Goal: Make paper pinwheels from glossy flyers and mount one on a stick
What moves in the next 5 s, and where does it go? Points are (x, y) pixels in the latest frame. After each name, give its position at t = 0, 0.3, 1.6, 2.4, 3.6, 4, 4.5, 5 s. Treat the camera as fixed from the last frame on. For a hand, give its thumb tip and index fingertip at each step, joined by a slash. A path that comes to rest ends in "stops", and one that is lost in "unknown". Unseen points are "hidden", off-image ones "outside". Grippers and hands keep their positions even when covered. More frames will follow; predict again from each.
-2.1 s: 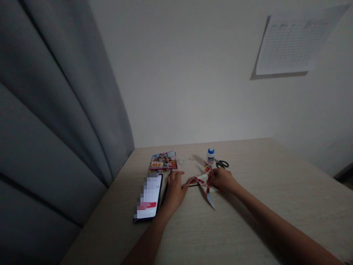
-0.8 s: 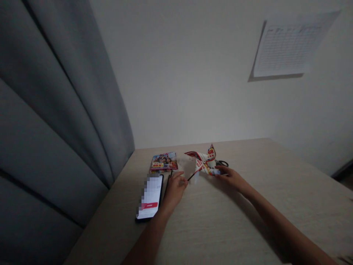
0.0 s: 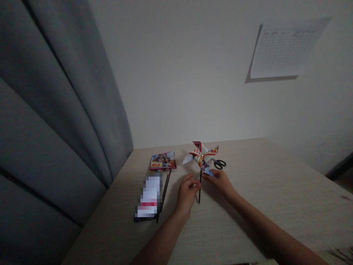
paper pinwheel on a stick: (201, 158) (202, 159) (241, 163) (244, 161) (247, 158) stops
left hand: (199, 185)/(201, 184) (201, 186)/(202, 184) (202, 196)/(199, 182) (204, 195)/(198, 182) (204, 195)/(198, 182) (195, 191)/(191, 180) (178, 172)/(176, 164) (170, 168)/(172, 167)
right hand: (202, 175)/(203, 178) (204, 175)/(204, 178) (247, 173)/(246, 174) (252, 173)/(248, 166) (217, 182)/(214, 184) (199, 183)/(192, 180) stops

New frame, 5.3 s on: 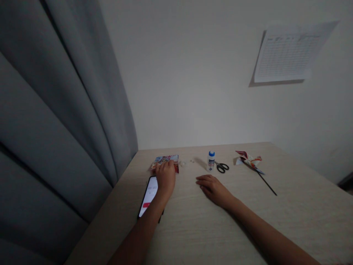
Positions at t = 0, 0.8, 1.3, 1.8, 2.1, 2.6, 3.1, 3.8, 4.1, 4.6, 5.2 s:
square glossy flyer sheet: (167, 163) (184, 182) (199, 194) (199, 193) (199, 192) (199, 191) (200, 184) (199, 181) stops
left hand: (172, 166)/(174, 166) (189, 188)/(188, 182) (197, 194)/(199, 183) (197, 195)/(196, 182) (197, 197)/(196, 183) (198, 208)/(198, 186) (195, 190)/(196, 183) (193, 187)/(195, 184) stops
right hand: (202, 188)/(195, 184) (207, 185)/(200, 183) (205, 190)/(199, 181) (206, 193)/(200, 182) (207, 195)/(201, 187) (211, 204)/(204, 188) (209, 189)/(206, 187) (209, 185)/(207, 183) (210, 185)/(206, 181) stops

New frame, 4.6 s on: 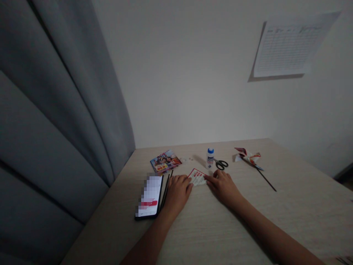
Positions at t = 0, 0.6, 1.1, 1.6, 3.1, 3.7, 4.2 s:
left hand: (192, 185)/(193, 180) (191, 184)/(192, 180) (194, 182)/(194, 180) (195, 183)/(196, 174) (195, 184)/(195, 172) (199, 183)/(195, 173) (187, 184)/(187, 169)
right hand: (208, 182)/(204, 177) (208, 182)/(204, 176) (208, 183)/(204, 177) (202, 181)/(205, 178) (221, 180)/(212, 169) (202, 184)/(204, 180) (204, 183)/(204, 180)

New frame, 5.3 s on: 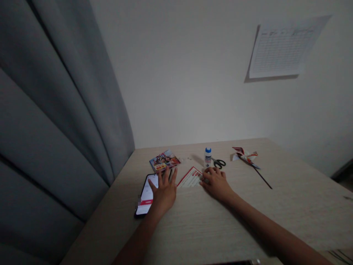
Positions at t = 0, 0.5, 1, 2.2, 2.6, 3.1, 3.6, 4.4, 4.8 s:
square glossy flyer sheet: (194, 178) (197, 176) (199, 177) (194, 172) (194, 170) (195, 181) (196, 180) (194, 181) (197, 174)
left hand: (171, 185)/(176, 169) (196, 183)/(197, 171) (196, 184)/(197, 172) (187, 179)/(188, 163) (185, 175)/(187, 166) (190, 182)/(191, 177) (185, 182)/(189, 175) (190, 184)/(192, 180) unknown
right hand: (201, 183)/(202, 179) (200, 183)/(202, 179) (212, 183)/(207, 174) (206, 177)/(204, 173) (207, 175)/(206, 176) (205, 181)/(204, 178) (208, 184)/(205, 182) (206, 189)/(202, 185) (207, 175)/(205, 178)

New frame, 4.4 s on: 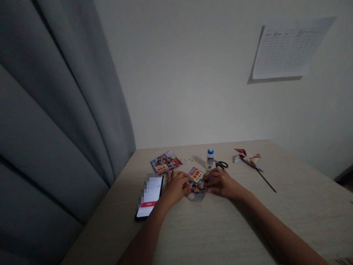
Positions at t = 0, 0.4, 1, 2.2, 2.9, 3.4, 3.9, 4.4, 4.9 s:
square glossy flyer sheet: (196, 183) (199, 176) stops
right hand: (208, 192)/(204, 188) (209, 177)/(207, 180) (209, 177)/(206, 176) (208, 179)/(206, 176) (204, 182)/(206, 176) (214, 179)/(216, 169) (222, 178)/(220, 168) (209, 180)/(207, 179) (206, 182)/(205, 176)

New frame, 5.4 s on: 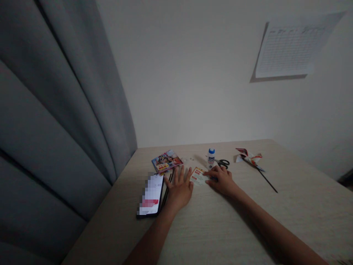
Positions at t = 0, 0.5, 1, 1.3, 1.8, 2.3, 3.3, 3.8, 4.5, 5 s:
glue bottle with blue cap: (211, 158) (211, 158) (211, 158) (211, 158) (211, 158) (211, 158) (211, 158) (206, 153) (203, 151) (203, 151)
left hand: (192, 182)/(191, 168) (181, 185)/(181, 170) (189, 182)/(190, 169) (201, 182)/(200, 172) (193, 183)/(193, 168) (184, 184)/(184, 168) (186, 183)/(187, 172) (191, 182)/(191, 175) (190, 178)/(190, 170) (191, 177)/(192, 176)
right hand: (208, 181)/(204, 174) (208, 181)/(204, 174) (209, 181)/(205, 174) (205, 182)/(205, 176) (210, 181)/(206, 174) (216, 180)/(207, 174) (218, 168)/(217, 162) (207, 161)/(207, 157) (212, 176)/(209, 172) (214, 173)/(212, 176)

